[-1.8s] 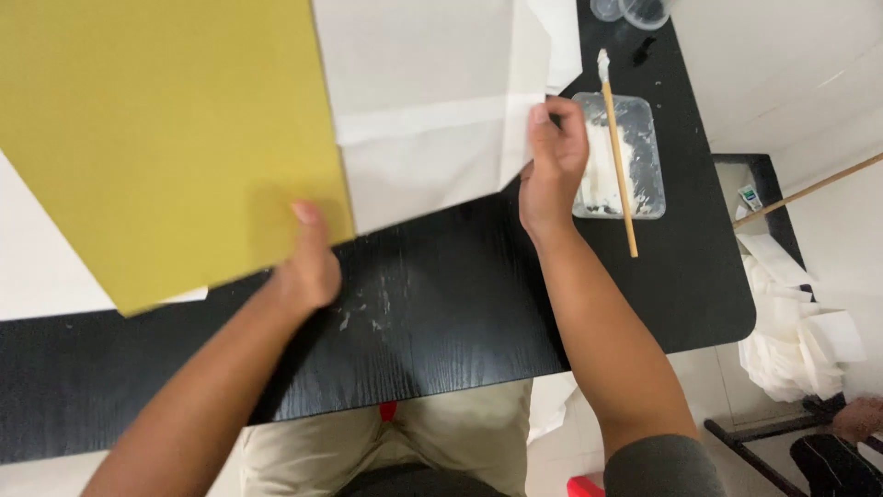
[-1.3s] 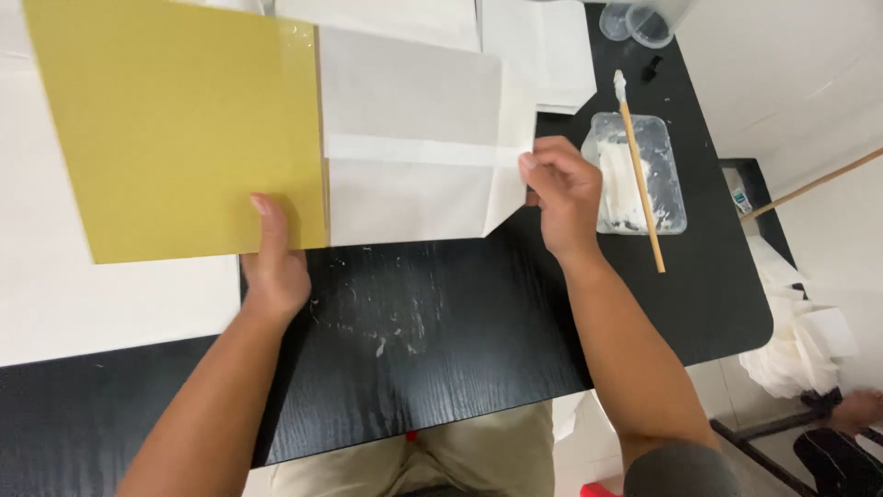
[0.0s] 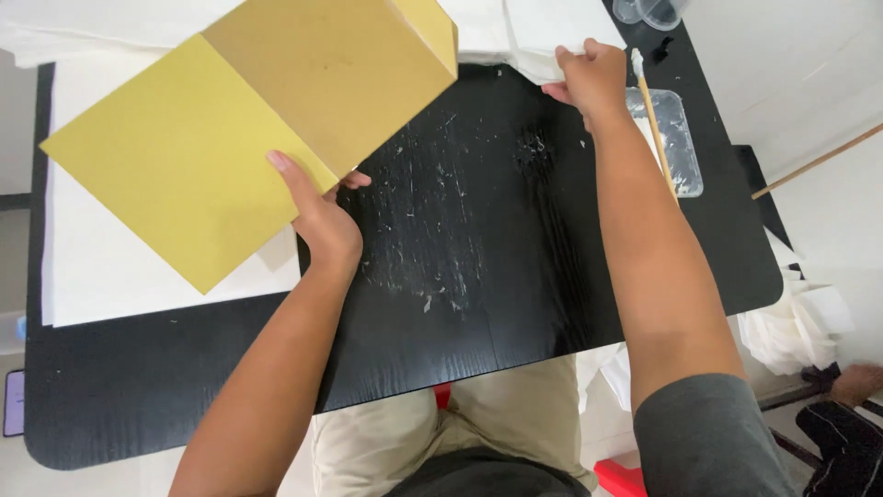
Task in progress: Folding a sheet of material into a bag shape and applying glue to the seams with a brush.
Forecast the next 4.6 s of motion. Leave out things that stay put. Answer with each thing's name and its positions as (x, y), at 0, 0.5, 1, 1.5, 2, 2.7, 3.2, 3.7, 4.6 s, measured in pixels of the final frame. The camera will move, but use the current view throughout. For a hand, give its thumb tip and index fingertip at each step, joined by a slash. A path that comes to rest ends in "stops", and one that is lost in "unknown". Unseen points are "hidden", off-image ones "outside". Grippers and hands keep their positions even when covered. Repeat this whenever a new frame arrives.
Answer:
yellow and tan cardboard template: (276, 110) (337, 102) (497, 181) (490, 214) (495, 209) (496, 192) (513, 200) (553, 190) (553, 190)
finished white paper bag: (560, 28) (580, 32) stops
white paper sheet: (97, 255) (97, 255) (97, 255) (188, 175) (182, 163) (170, 151) (164, 170) (287, 97) (435, 152)
left hand: (271, 155)/(317, 134) (394, 161)/(409, 164) (338, 239)/(322, 161) (289, 274)/(249, 215) (212, 257)/(181, 210) (139, 269)/(184, 220) (92, 225)/(115, 220) (183, 109)/(204, 179) (294, 132)/(305, 142)
right hand: (561, 44)/(591, 48) (486, 123)/(467, 128) (514, 117)/(516, 104) (486, 145)/(509, 106) (497, 135)/(510, 107) (496, 133)/(506, 110) (487, 155)/(499, 113) (488, 167)/(514, 81) (543, 102)/(584, 46)

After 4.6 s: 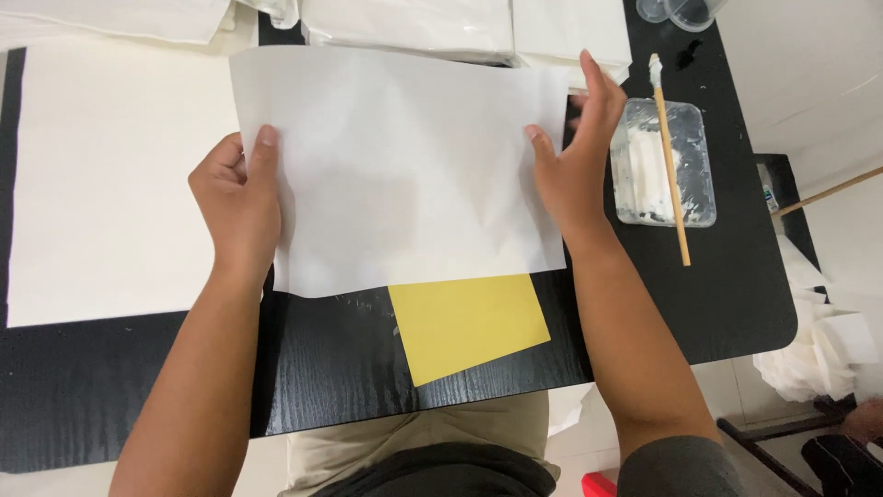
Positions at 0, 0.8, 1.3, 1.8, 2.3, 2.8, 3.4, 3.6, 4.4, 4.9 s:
yellow and tan cardboard template: (464, 293) (464, 293) (492, 297) (463, 290) (251, 192) (307, 237) (411, 246) (416, 245) (424, 244) (429, 245)
white paper sheet: (407, 173) (407, 187) (401, 193) (398, 179) (407, 193) (435, 97) stops
left hand: (260, 140)/(273, 150) (251, 134)/(345, 148) (308, 98)/(344, 111) (287, 91)/(292, 110) (27, 59)/(81, 52) (109, 61)/(170, 24) (350, 111)/(347, 90) (390, 118)/(380, 110) (387, 137)/(378, 123) (390, 137)/(380, 143)
right hand: (532, 123)/(580, 64) (479, 177)/(474, 142) (482, 175)/(479, 142) (481, 168)/(476, 138) (479, 174)/(471, 147) (477, 162)/(476, 138) (505, 151)/(511, 120) (501, 157)/(505, 125) stops

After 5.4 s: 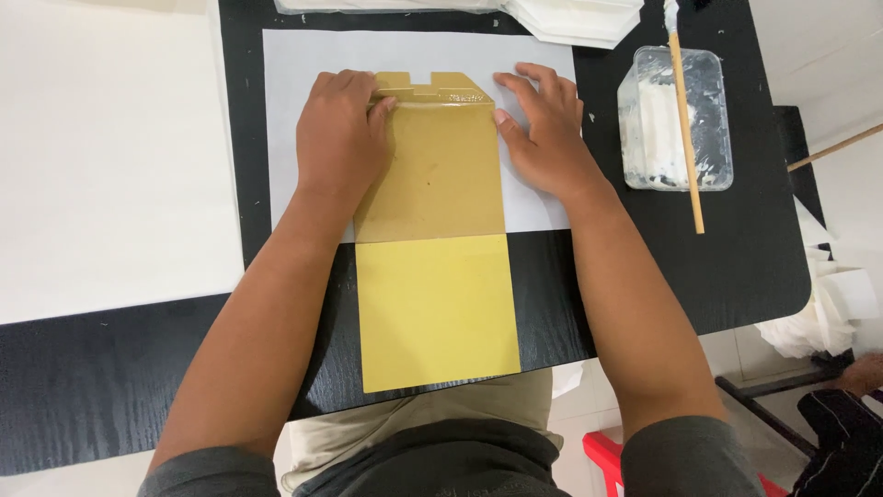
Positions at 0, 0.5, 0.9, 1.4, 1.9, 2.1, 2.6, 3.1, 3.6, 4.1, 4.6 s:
yellow and tan cardboard template: (432, 221) (433, 222) (433, 222) (442, 219) (441, 220) (442, 220) (441, 219) (442, 239) stops
left hand: (385, 101)/(372, 109) (385, 102)/(374, 111) (386, 101)/(374, 111) (394, 101)/(380, 111) (394, 100)/(381, 110) (395, 99)/(381, 110) (395, 100)/(381, 112) (460, 158)/(442, 103) stops
right hand: (503, 114)/(495, 83) (497, 118)/(494, 82) (496, 118)/(494, 83) (504, 114)/(489, 86) (508, 116)/(487, 91) (509, 119)/(487, 92) (505, 118)/(487, 93) (507, 118)/(492, 93) (515, 109)/(530, 66) (551, 100)/(592, 44) (544, 102)/(569, 132)

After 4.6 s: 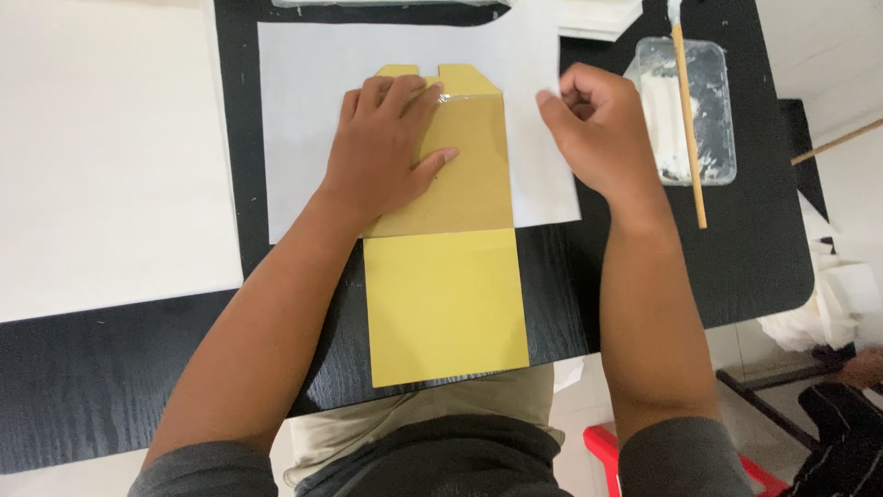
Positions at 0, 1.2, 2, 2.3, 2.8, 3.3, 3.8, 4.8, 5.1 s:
white paper sheet: (421, 48) (436, 124) (455, 141) (464, 144) (455, 102) (462, 211) (465, 214) (467, 206) (464, 191)
left hand: (451, 152)/(435, 90) (441, 151)/(430, 96) (454, 166)/(446, 111) (454, 168)/(469, 100) (523, 184)/(524, 132) (533, 147)/(518, 93) (526, 151)/(517, 93) (528, 167)/(527, 95) (529, 130)/(519, 65)
right hand: (543, 93)/(568, 124) (469, 235)/(469, 207) (503, 288)/(510, 242) (507, 287)/(516, 240) (506, 287)/(517, 241) (507, 290)/(518, 242) (518, 293)/(521, 241) (533, 283)/(522, 242) (532, 284)/(521, 242)

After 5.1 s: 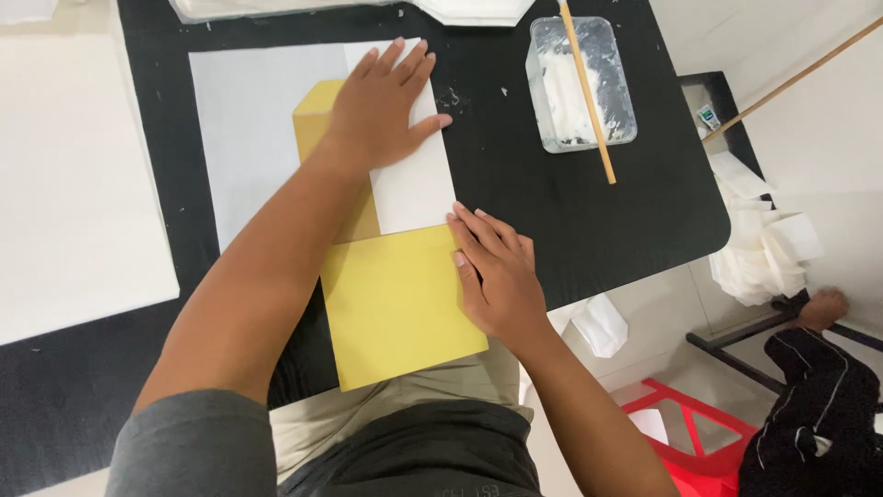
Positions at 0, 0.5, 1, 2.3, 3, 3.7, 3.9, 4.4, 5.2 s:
white paper sheet: (396, 182) (397, 196) (370, 106) (366, 131) (376, 150) (283, 150) (281, 150) (277, 149) (370, 147)
left hand: (446, 117)/(430, 59) (449, 146)/(444, 87) (432, 194)/(430, 137) (417, 249)/(418, 199) (281, 148)/(208, 95) (263, 145)/(224, 69) (241, 145)/(116, 43) (237, 131)/(242, 173) (337, 127)/(318, 152)
right hand: (462, 256)/(449, 219) (462, 257)/(449, 219) (459, 257)/(448, 219) (373, 93)/(370, 44) (366, 115)/(361, 64) stops

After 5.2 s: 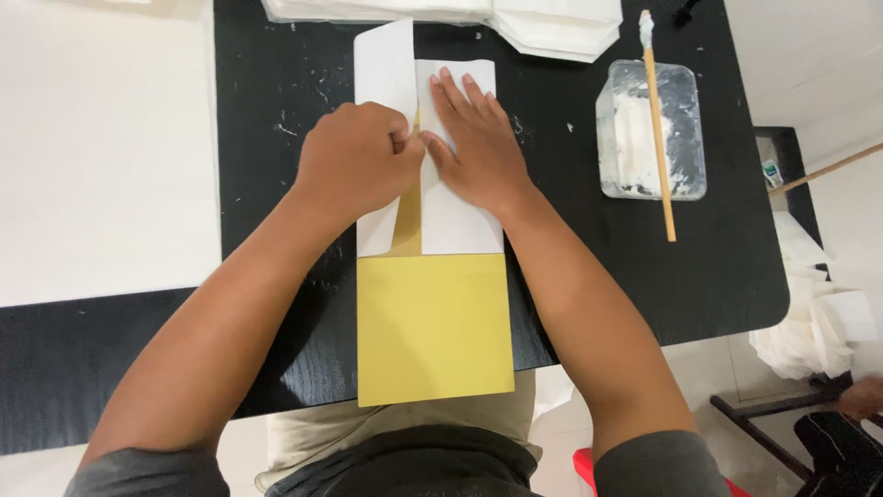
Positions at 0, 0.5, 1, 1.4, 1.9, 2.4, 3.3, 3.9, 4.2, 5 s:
white paper sheet: (428, 166) (436, 167) (430, 156) (427, 157) (434, 162) (451, 136) (428, 133) (485, 177) (487, 179) (474, 180)
left hand: (401, 143)/(379, 167) (426, 161)/(401, 185) (428, 191)/(419, 129) (428, 187)/(408, 120) (434, 193)/(435, 134) (430, 189)/(404, 123) (427, 191)/(432, 141) (487, 217)/(482, 163) (480, 192)/(472, 146) (458, 268)/(425, 211)
right hand: (426, 133)/(433, 81) (444, 127)/(433, 86) (441, 128)/(433, 83) (436, 127)/(429, 80) (438, 122)/(437, 75) (324, 134)/(329, 99) (418, 216)/(416, 149) (477, 329)/(491, 268) (472, 311)/(477, 261) (473, 309)/(480, 262)

